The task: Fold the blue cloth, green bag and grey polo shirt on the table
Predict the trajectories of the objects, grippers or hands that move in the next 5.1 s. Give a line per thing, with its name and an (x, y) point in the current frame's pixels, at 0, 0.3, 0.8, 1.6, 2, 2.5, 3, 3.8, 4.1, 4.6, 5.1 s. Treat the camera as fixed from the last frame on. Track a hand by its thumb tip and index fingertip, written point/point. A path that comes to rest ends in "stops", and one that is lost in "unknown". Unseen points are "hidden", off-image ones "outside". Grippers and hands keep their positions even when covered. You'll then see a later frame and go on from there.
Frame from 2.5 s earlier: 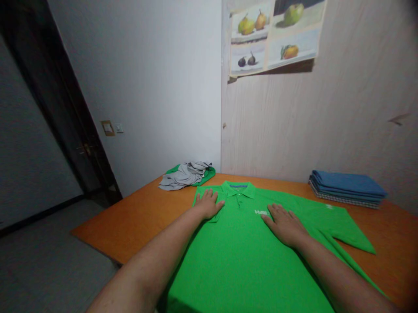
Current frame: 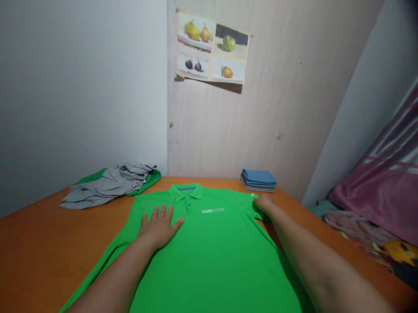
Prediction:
green polo shirt: (209, 254) (207, 256) (201, 262) (199, 263) (205, 244) (205, 244) (205, 244) (205, 244) (205, 244) (210, 249) (207, 239)
right hand: (255, 197)/(257, 200) (245, 186)/(248, 186) (228, 184)/(231, 189) (215, 217)/(218, 206) (218, 211)/(222, 202) (221, 200)/(223, 194) (226, 202)/(229, 197) (248, 246)/(247, 230) (260, 264)/(255, 243) (278, 312)/(264, 285) outside/(346, 304)

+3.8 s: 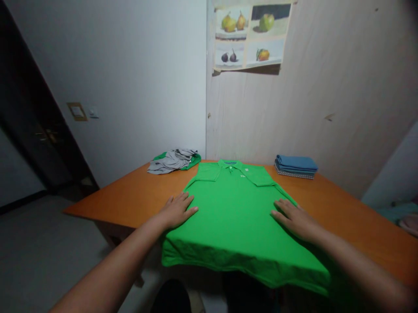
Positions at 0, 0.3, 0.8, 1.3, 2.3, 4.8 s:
green polo shirt: (234, 209) (234, 209) (239, 209) (237, 207) (239, 219) (246, 216)
left hand: (197, 209)/(194, 198) (176, 207)/(178, 204) (170, 232)/(164, 225) (173, 240)/(167, 236) (154, 275)/(158, 249) (116, 176)/(108, 176)
right hand: (272, 214)/(274, 204) (281, 228)/(281, 215) (289, 252)/(282, 238) (373, 276)/(370, 272) outside/(365, 282) outside

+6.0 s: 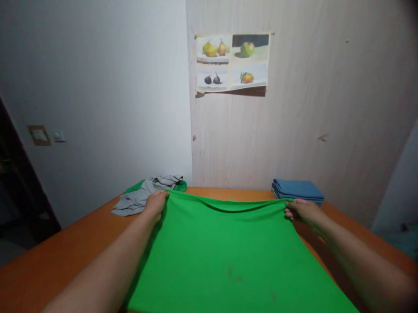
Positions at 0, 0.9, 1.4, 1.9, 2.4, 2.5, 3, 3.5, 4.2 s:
green polo shirt: (229, 256) (228, 246) (226, 248) stops
left hand: (170, 193)/(168, 195) (173, 202)/(172, 202) unknown

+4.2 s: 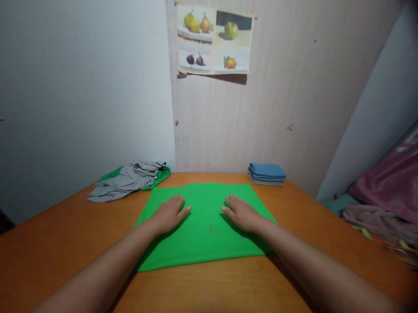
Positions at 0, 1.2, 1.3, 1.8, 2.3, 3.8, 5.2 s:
green polo shirt: (206, 222) (198, 218) (199, 218) (197, 216) (239, 216) (208, 201) (214, 230)
left hand: (190, 210)/(185, 201) (269, 248)/(260, 230) (278, 251)/(265, 228) (274, 223)/(270, 222) (263, 172)/(265, 176) (150, 129)/(144, 128) (116, 274)/(117, 274)
right hand: (222, 210)/(225, 200) (288, 237)/(280, 234) (286, 234)/(280, 233) (283, 225)/(278, 222) unknown

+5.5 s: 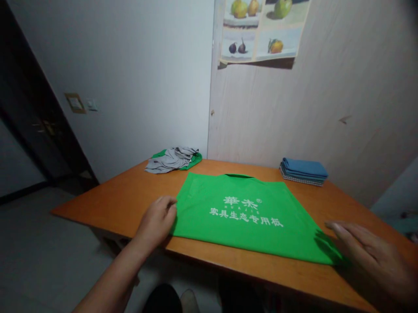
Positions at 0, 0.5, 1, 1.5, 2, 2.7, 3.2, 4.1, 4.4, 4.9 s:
left hand: (177, 206)/(180, 206) (202, 231)/(202, 214) (157, 214)/(155, 223) (168, 219)/(165, 222) (167, 221)/(162, 227) (168, 220)/(163, 225) (226, 187)/(224, 187) (235, 187)/(231, 180) (237, 191)/(230, 182) unknown

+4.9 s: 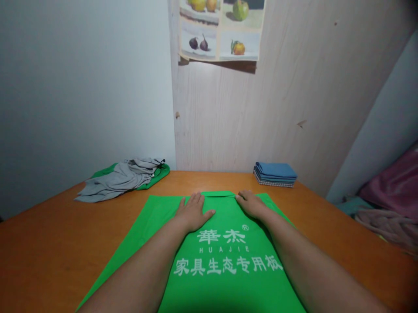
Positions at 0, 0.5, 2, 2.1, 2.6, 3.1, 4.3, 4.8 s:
right hand: (238, 195)/(239, 195) (269, 199)/(270, 201) (224, 205)/(227, 191) (222, 207)/(225, 195) (222, 207)/(225, 194) (223, 209)/(225, 196) (226, 205)/(228, 193) (267, 230)/(264, 229)

